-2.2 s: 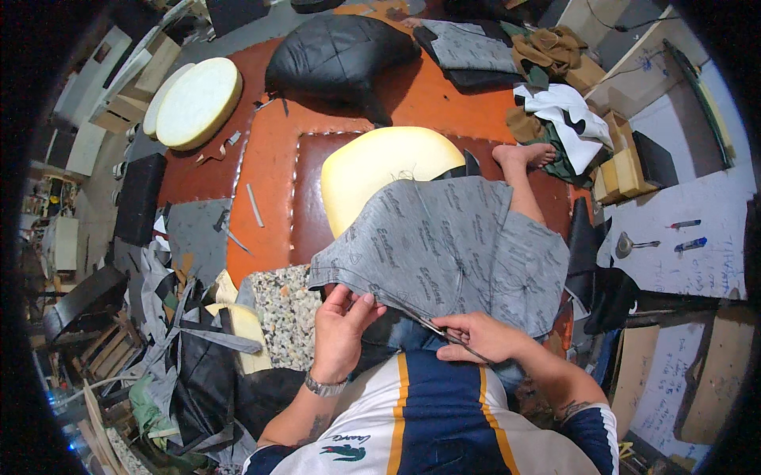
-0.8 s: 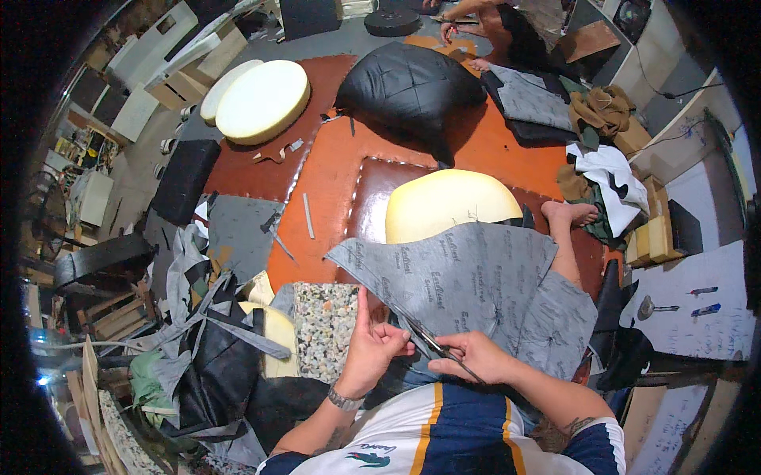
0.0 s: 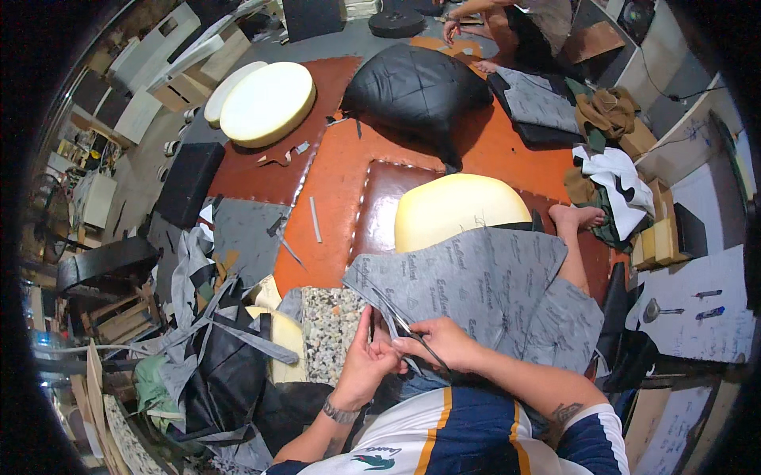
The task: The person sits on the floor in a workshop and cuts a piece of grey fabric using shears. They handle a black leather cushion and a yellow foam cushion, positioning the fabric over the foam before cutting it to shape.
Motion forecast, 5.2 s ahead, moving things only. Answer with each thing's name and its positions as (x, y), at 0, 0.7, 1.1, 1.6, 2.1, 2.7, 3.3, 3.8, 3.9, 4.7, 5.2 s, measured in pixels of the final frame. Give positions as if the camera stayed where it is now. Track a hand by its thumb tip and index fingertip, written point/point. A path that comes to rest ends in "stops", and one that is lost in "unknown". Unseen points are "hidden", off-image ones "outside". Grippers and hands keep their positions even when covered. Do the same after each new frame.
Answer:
metal shears: (410, 332) (375, 298) (311, 244) (613, 277) (588, 348) (591, 349) (605, 345) (611, 297) (563, 300) (533, 392) (518, 383)
sewn grey fabric cover: (478, 291) (481, 280) (496, 296) (496, 296) (552, 249) (523, 262) (541, 260) (573, 188) (546, 190) (502, 243) (500, 238)
short grey fabric strip: (388, 325) (379, 338) (399, 379) hidden hidden hidden hidden hidden hidden hidden hidden
left hand: (397, 354)/(365, 312) (391, 369)/(368, 329) (398, 409)/(404, 369) (359, 305)/(375, 314) (501, 139)/(496, 122) (402, 190)/(400, 193) (485, 249)/(470, 232) (426, 77)/(398, 55) (402, 129)/(382, 117) (498, 345)/(489, 339) (489, 352)/(484, 351)
right hand: (397, 343)/(410, 347) (357, 308)/(378, 316) (304, 265)/(317, 265) (596, 279)/(606, 266) (576, 348)/(589, 344) (576, 349)/(600, 343) (588, 352)/(600, 341) (589, 312)/(606, 287) (544, 316)/(557, 293) (532, 415)/(524, 406) (522, 404)/(515, 405)

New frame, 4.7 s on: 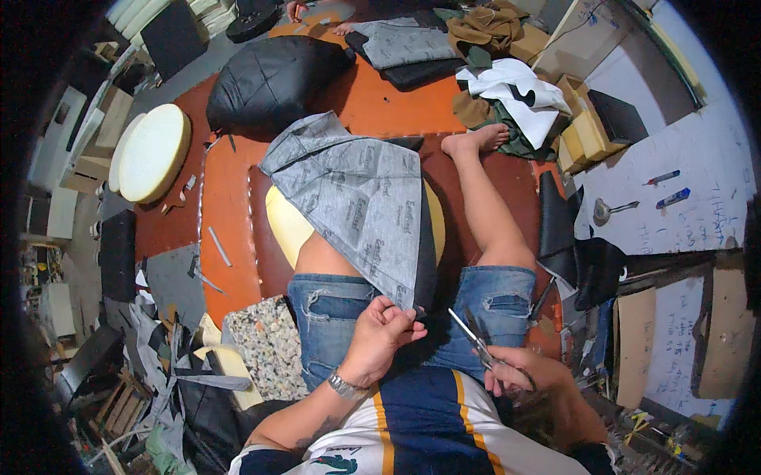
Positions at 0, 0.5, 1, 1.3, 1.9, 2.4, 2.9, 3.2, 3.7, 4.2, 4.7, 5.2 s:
metal shears: (480, 347) (454, 345) (469, 352) (441, 338) (413, 333) (388, 332) (362, 311) (344, 288) (330, 271) (316, 258) (543, 253) (537, 259)
sewn grey fabric cover: (357, 202) (356, 198) (361, 193) (363, 196) (361, 188) (357, 190) (356, 179) (356, 176) (347, 175) (349, 176) (363, 188) (373, 175)
long thin grey fabric strip: hidden hidden hidden hidden hidden hidden (347, 316) (363, 333) (370, 330) (376, 340) (155, 211) (155, 211)
left hand: (411, 311)/(401, 307) (404, 322)/(401, 322) (406, 328)/(409, 337) (409, 339)/(410, 350) (403, 346)/(401, 358) (382, 361)/(387, 371) (389, 380)/(385, 397) (393, 384)/(388, 401) (405, 391)/(391, 400) (399, 406)/(381, 408) (157, 294)/(155, 271) (336, 270)/(345, 246)
right hand: (488, 373)/(477, 365) (466, 367)/(462, 368) (487, 368)/(473, 367) (453, 363)/(442, 357) (416, 362)/(406, 360) (383, 352)/(386, 362) (348, 328)/(362, 338) (332, 308)/(351, 322) (313, 278)/(332, 298) (303, 276)/(322, 287) (534, 244)/(523, 254) (535, 256)/(523, 261)

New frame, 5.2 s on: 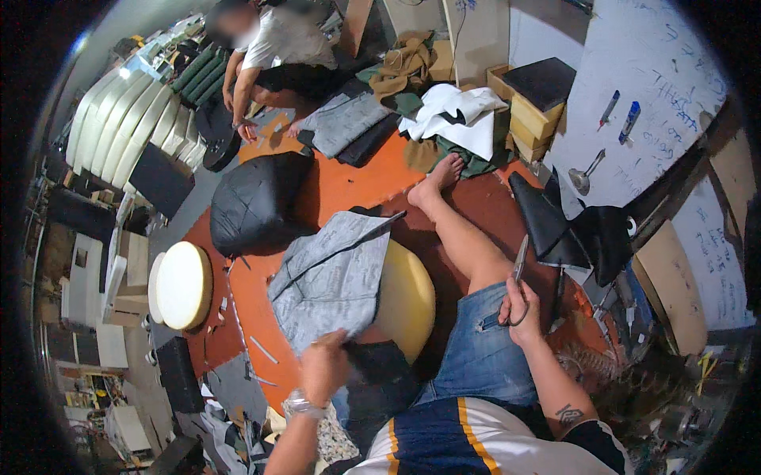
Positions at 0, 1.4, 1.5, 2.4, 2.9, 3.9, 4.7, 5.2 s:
metal shears: (516, 279) (382, 124) (384, 164) (421, 339) (459, 379) (437, 388) (442, 376) (431, 381)
sewn grey fabric cover: (333, 279) (219, 181) (223, 189) (317, 297) stops
left hand: (339, 355)/(339, 336) (126, 232)/(133, 227) (148, 240)/(153, 237) (386, 350)/(400, 345) (394, 364)/(403, 365) (392, 379)/(402, 382) (379, 355)/(389, 356) (380, 367)/(385, 365)
right hand: (512, 277)/(505, 286) (361, 184)/(370, 121) (368, 220)/(373, 158) (421, 370)/(416, 339) (471, 406)/(464, 394) (441, 410)/(436, 395) (452, 394)/(449, 394) (439, 400)/(441, 404)

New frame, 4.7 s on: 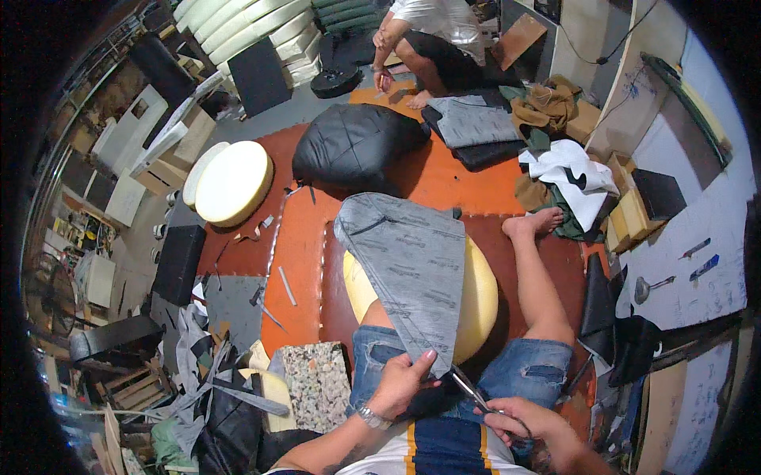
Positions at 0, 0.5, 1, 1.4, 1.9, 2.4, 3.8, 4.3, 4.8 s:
metal shears: (478, 398) (470, 398) (467, 403) (462, 400) (457, 395) (447, 390) (411, 368) (398, 358) (388, 335)
tapered grey fabric strip: hidden hidden hidden hidden hidden hidden (388, 361) (384, 367) (383, 375)
left hand: (431, 352)/(436, 357) (427, 363)/(428, 364) (423, 369)/(426, 360) (426, 374)/(427, 366) (425, 375)/(424, 365) (425, 376)/(422, 361) (404, 394)/(409, 395) (395, 397)/(392, 401) (392, 405)/(392, 407)
right hand: (481, 418)/(472, 417) (473, 419)/(465, 423) (472, 424)/(465, 422) (462, 420)/(465, 420) (452, 412)/(462, 418) (441, 409)/(440, 407) (399, 381)/(407, 389) (386, 367)/(397, 379) (374, 348)/(383, 364)

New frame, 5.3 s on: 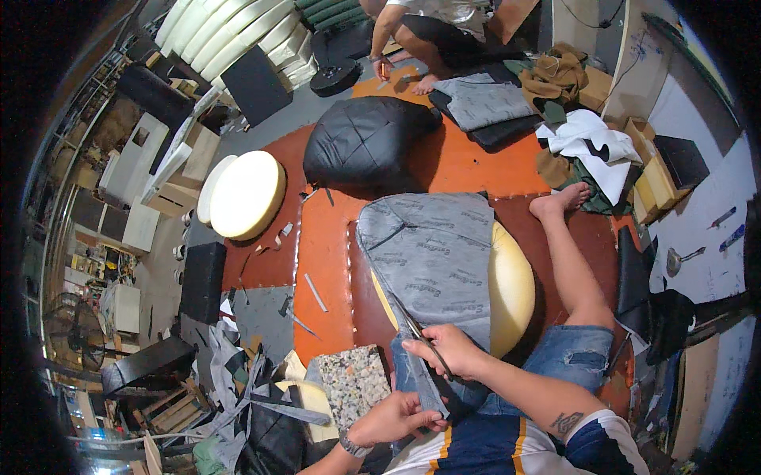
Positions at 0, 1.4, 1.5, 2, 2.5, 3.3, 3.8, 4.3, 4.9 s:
metal shears: (417, 331) (392, 315) (388, 311) (579, 300) (573, 304) (577, 304) (580, 305) (574, 300) (565, 296)
sewn grey fabric cover: (434, 261) (430, 255) (430, 250) (437, 254) (411, 235) (409, 246) (425, 260) (426, 258) (439, 355)
tapered grey fabric strip: (426, 382) (403, 381) (394, 379) hidden hidden hidden (310, 298) stops
left hand: (437, 415)/(444, 407) (427, 431)/(434, 423) (417, 437)/(422, 429) (309, 310)/(297, 295) (439, 269)/(421, 237) (265, 304)/(276, 285) (416, 293)/(399, 286) (408, 292)/(403, 288) (365, 367)/(359, 351)
right hand: (405, 344)/(418, 358) (381, 330)/(397, 334) (377, 328)/(392, 330) (564, 299)/(560, 306) (569, 309)/(561, 299) (575, 307)/(564, 296) (575, 307)/(567, 308) (570, 305)/(564, 304) (547, 317)/(552, 297)

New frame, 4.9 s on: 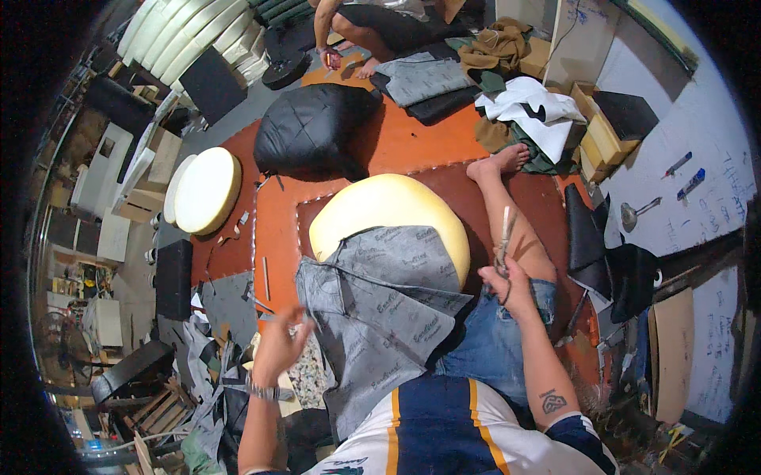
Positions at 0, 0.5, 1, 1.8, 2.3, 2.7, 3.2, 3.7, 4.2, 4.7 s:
metal shears: (502, 252) (471, 264) (508, 171) (506, 362) (485, 366) (489, 366) (468, 358) (447, 349) (446, 343) (435, 341)
sewn grey fabric cover: (375, 315) (367, 286) (275, 100) (385, 255) (383, 252) (382, 252) (380, 251) (379, 250) (373, 249) (372, 244)
left hand: (306, 330)/(301, 316) (277, 235)/(281, 233) (190, 152)/(187, 145) (436, 343)/(446, 343) (444, 355)/(450, 355) (447, 356)/(453, 362) (450, 359)/(457, 365) (450, 370)/(452, 372) (430, 346)/(435, 361) (427, 343)/(435, 368)
right hand: (483, 272)/(489, 254) (468, 269)/(469, 241) (473, 200)/(497, 145) (507, 392)/(506, 381) (494, 388)/(486, 381) (491, 393)/(487, 375) (463, 379)/(464, 367) (445, 371)/(448, 363) (445, 369)/(446, 364) (435, 365)/(435, 358)

